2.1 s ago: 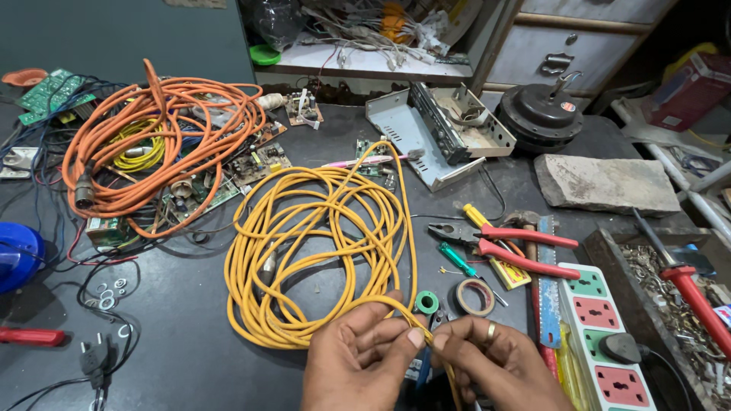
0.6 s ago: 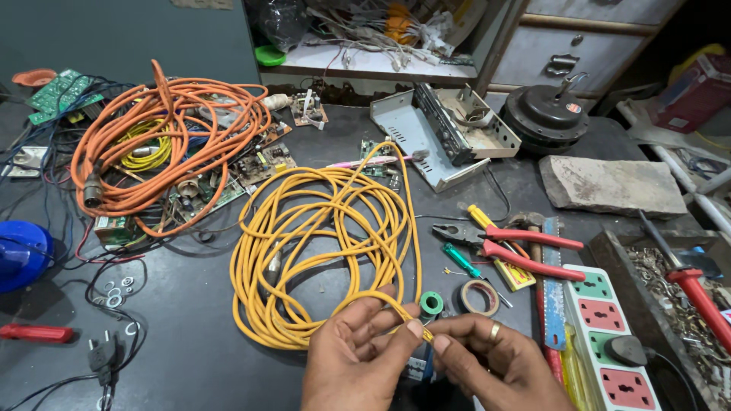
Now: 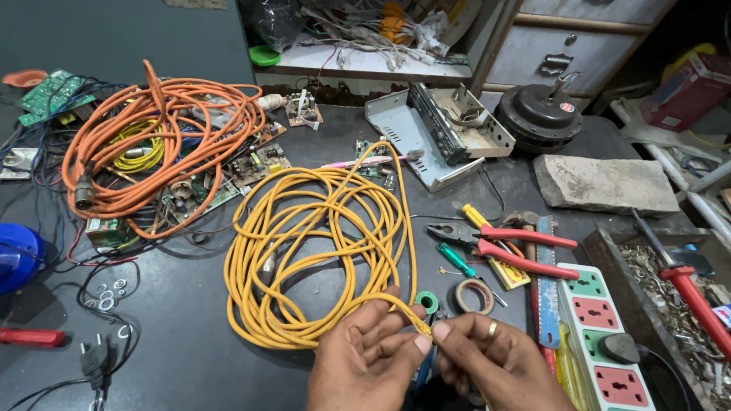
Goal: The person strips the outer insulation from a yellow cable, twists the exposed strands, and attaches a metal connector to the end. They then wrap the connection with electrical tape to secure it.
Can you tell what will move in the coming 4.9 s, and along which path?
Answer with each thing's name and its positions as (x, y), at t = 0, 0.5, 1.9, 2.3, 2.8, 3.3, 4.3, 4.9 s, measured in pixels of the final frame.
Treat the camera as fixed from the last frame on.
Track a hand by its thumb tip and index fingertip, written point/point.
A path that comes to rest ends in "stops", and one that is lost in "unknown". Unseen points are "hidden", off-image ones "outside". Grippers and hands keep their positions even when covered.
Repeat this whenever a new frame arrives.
left hand: (420, 341)/(396, 291) (424, 335)/(406, 316) (408, 311)/(400, 296) (402, 315)/(396, 302) (410, 316)/(408, 308) (422, 332)/(419, 315) (414, 330)/(409, 309) (420, 330)/(412, 319)
right hand: (445, 332)/(440, 346) (442, 330)/(435, 336) (442, 344)/(438, 334) (427, 355)/(430, 335) (442, 347)/(441, 333) (444, 344)/(444, 329) (436, 357)/(434, 343) (437, 349)/(435, 324)

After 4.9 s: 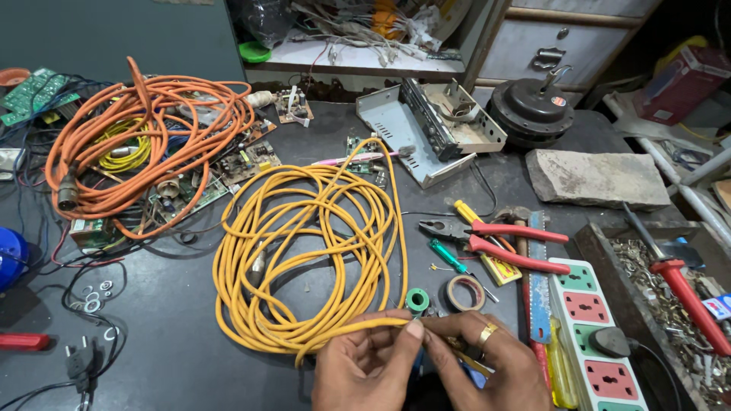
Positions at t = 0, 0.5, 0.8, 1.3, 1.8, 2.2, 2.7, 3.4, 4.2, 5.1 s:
left hand: (413, 327)/(405, 316) (402, 321)/(386, 307) (408, 323)/(388, 307) (392, 313)/(388, 298) (434, 368)/(430, 326) (417, 345)/(418, 328) (429, 358)/(427, 329) (424, 354)/(424, 333) (437, 372)/(439, 341) (414, 336)/(413, 322)
right hand: (429, 346)/(427, 321) (425, 347)/(424, 324) (431, 340)/(428, 332) (440, 342)/(433, 334) (451, 344)/(435, 333) (462, 338)/(446, 318) (459, 339)/(452, 329) (465, 350)/(460, 305) (470, 368)/(457, 336) (502, 302)/(492, 279)

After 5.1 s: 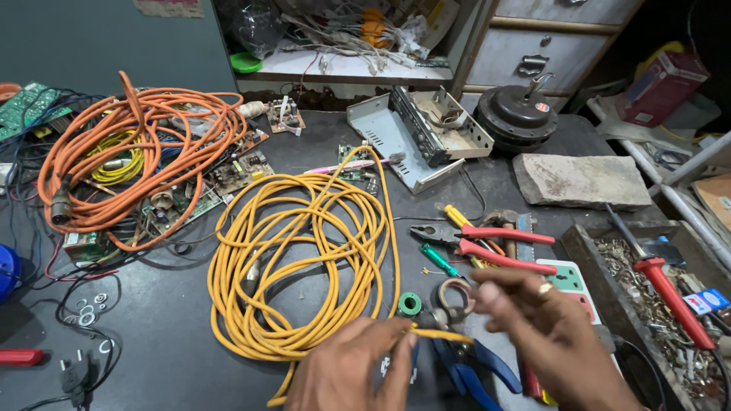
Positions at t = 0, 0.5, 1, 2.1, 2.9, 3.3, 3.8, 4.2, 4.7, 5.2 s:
razor blade: (391, 370) (391, 370) hidden (435, 332) (405, 320) (408, 322) (413, 324) stops
blue-handled wire cutter: (461, 356) (418, 344) (427, 347) (471, 348) stops
left hand: (403, 343)/(402, 329) (391, 317)/(383, 305) (382, 315)/(375, 299) (365, 304)/(357, 296) (390, 314)/(377, 306) (393, 318)/(383, 306) (398, 328)/(389, 306) (397, 328)/(393, 308) (397, 339)/(395, 311) (393, 332)/(392, 303)
right hand: (490, 306)/(480, 284) (407, 392)/(438, 316) (419, 382)/(442, 332) (436, 340)/(439, 323) (413, 337)/(408, 322) (412, 336)/(415, 317) (422, 335)/(420, 325) (418, 342)/(421, 322) (426, 345)/(420, 329) (426, 331)/(433, 326)

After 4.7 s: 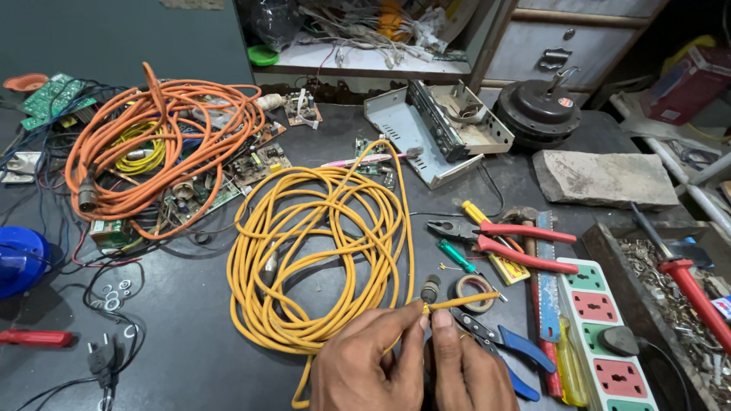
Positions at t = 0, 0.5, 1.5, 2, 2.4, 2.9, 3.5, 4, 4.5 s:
razor blade: (433, 313) (432, 313) (438, 311) (436, 369) stops
blue-handled wire cutter: (496, 341) (496, 341) (496, 341) (477, 331) (477, 311) (489, 318) (464, 359) stops
left hand: (415, 329)/(414, 301) (412, 322)/(411, 293) (417, 323)/(417, 298) (408, 314)/(405, 291) (416, 333)/(418, 314) (415, 326)/(413, 302) (426, 363)/(424, 317) (422, 349)/(419, 340) (424, 334)/(411, 326)
right hand: (442, 337)/(436, 322) (443, 323)/(449, 318) (455, 317)/(448, 313) (469, 298)/(449, 315) (441, 310)/(435, 319) (461, 315)/(483, 290) (472, 333)/(462, 310) (483, 334)/(476, 324) (464, 339)/(455, 322)

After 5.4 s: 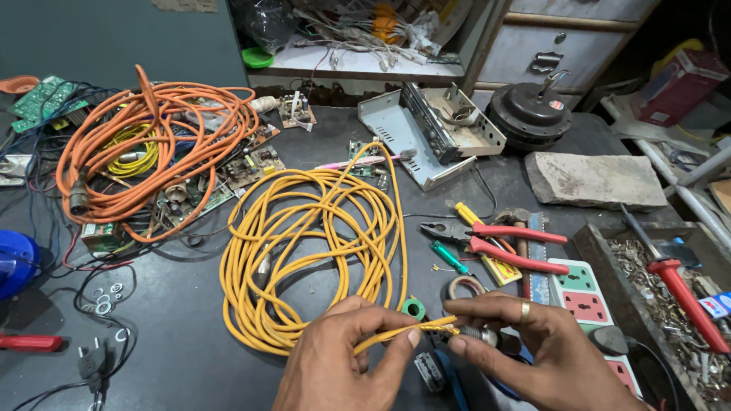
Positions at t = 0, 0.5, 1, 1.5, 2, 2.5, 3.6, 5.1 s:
left hand: (412, 339)/(409, 330) (414, 354)/(414, 336) (422, 347)/(419, 338) (412, 331)/(424, 338) (413, 335)/(425, 345) (413, 343)/(426, 353) (411, 359)/(416, 330) (414, 351)/(414, 319)
right hand: (465, 354)/(455, 317) (467, 350)/(459, 324) (463, 338)/(457, 316) (443, 338)/(435, 329) (441, 326)/(431, 312) (446, 322)/(441, 288) (436, 340)/(443, 292) (448, 321)/(449, 287)

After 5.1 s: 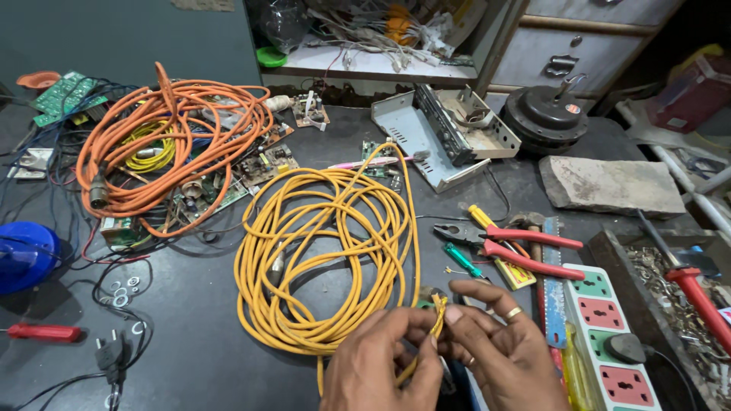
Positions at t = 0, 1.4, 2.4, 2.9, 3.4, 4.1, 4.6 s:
left hand: (428, 350)/(428, 318) (430, 344)/(425, 323) (424, 349)/(431, 337) (421, 349)/(426, 333) (417, 350)/(415, 338) (431, 345)/(418, 328) (426, 344)/(415, 334)
right hand: (461, 321)/(462, 288) (470, 325)/(465, 301) (462, 336)/(458, 289) (458, 337)/(457, 285) (453, 335)/(463, 275) (458, 330)/(471, 281) (461, 330)/(473, 285)

